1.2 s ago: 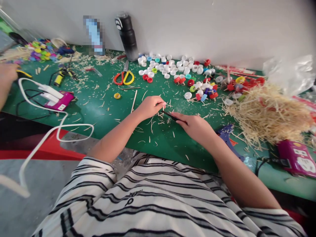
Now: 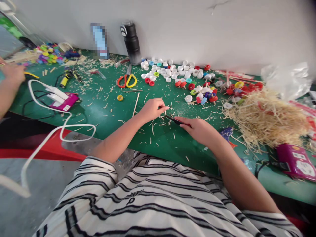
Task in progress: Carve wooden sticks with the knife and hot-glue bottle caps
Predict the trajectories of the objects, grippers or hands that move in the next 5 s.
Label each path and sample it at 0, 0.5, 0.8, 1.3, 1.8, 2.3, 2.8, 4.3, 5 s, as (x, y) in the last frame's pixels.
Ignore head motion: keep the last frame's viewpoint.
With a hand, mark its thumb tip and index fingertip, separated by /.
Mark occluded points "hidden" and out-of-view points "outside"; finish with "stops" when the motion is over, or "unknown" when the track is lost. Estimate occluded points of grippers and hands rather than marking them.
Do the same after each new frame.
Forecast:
red utility knife: (180, 123) (181, 122) (182, 121) (179, 122) (181, 122) (183, 122) (178, 120) (195, 115) (216, 122)
short wooden stick: (165, 112) (163, 106) (162, 109) (164, 112) (165, 112) (163, 109) (164, 111) (163, 105) (124, 105)
left hand: (168, 107)/(162, 112) (163, 99)/(160, 105) (164, 102)/(158, 108) (167, 107)/(163, 112) (167, 108)/(164, 113) (165, 103)/(159, 108) (167, 106)/(160, 111) (162, 98)/(163, 103) (122, 101)/(126, 103)
right hand: (182, 124)/(174, 118) (183, 123)/(176, 117) (184, 123)/(175, 116) (181, 122)/(173, 116) (182, 124)/(174, 117) (185, 123)/(176, 118) (180, 121)/(173, 115) (197, 118)/(188, 108) (221, 128)/(212, 116)

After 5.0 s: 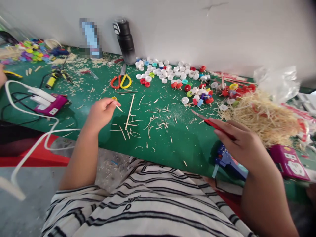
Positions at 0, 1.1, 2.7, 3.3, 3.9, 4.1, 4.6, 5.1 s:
red utility knife: (213, 125) (193, 134) stops
short wooden stick: (118, 107) (147, 120) (144, 123) stops
blue hot glue gun: (226, 158) (226, 158) (258, 144) (240, 110) (229, 109) (229, 111) (228, 113) (227, 114)
red bottle cap: (147, 84) (147, 84) (147, 84) (147, 84) (147, 84) (148, 84) (150, 84) (156, 86)
left hand: (116, 104)/(120, 106) (149, 122)/(151, 121) (145, 101)/(146, 101) (146, 94)/(144, 90) (147, 92)/(146, 87) (147, 90)/(146, 84) (150, 89)/(148, 85) (157, 85)/(154, 86)
right hand: (219, 132)/(209, 119) (228, 172)/(228, 148) (258, 156)/(242, 146) (240, 119)/(224, 120) (221, 124)/(214, 119) (219, 126)/(213, 121) (216, 128)/(212, 122) (212, 128)/(209, 122)

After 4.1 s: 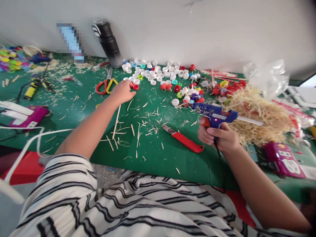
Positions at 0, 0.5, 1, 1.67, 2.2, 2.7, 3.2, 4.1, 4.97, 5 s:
blue hot glue gun: (216, 114) (216, 116) (215, 117) (215, 118) (219, 118) (208, 123) (210, 122) (198, 136) (192, 139) (192, 139)
red bottle cap: (136, 88) (137, 88) (144, 90) stops
white bottle cap: hidden hidden hidden hidden (145, 91) (148, 107) (151, 120) (159, 122) (162, 127) (162, 127)
left hand: (136, 94)/(134, 87) (138, 92)/(136, 88) (145, 88)/(142, 88) (156, 79)/(153, 76) (158, 78)/(150, 76) (160, 123)/(161, 111) (150, 124)/(151, 119) (159, 126)/(162, 121) (160, 127)/(166, 125) (160, 128)/(166, 125)
right hand: (208, 130)/(202, 124) (206, 132)/(201, 125) (202, 132)/(199, 125) (203, 131)/(200, 125) (205, 132)/(202, 126) (196, 138)/(194, 131) (198, 137)/(195, 130) (190, 151)/(188, 144) (186, 151)/(183, 145) (186, 151)/(183, 145)

